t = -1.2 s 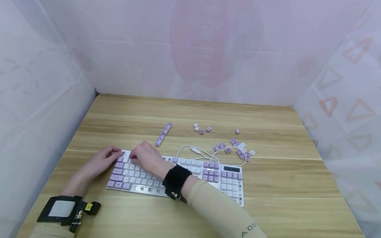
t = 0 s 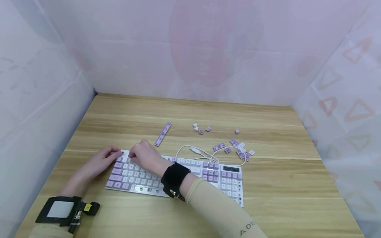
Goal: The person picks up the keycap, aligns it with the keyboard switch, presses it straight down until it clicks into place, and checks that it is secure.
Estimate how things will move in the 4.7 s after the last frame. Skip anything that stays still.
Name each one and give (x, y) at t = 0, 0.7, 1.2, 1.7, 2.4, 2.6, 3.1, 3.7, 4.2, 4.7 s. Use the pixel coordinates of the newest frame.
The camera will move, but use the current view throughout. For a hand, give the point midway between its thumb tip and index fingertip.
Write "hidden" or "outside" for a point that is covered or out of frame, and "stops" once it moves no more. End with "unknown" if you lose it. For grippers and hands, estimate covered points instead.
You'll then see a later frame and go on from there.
right hand: (126, 159) (125, 160) (126, 160) (127, 160) (121, 161) (122, 161) (123, 161) (124, 161) (126, 163) (128, 168)

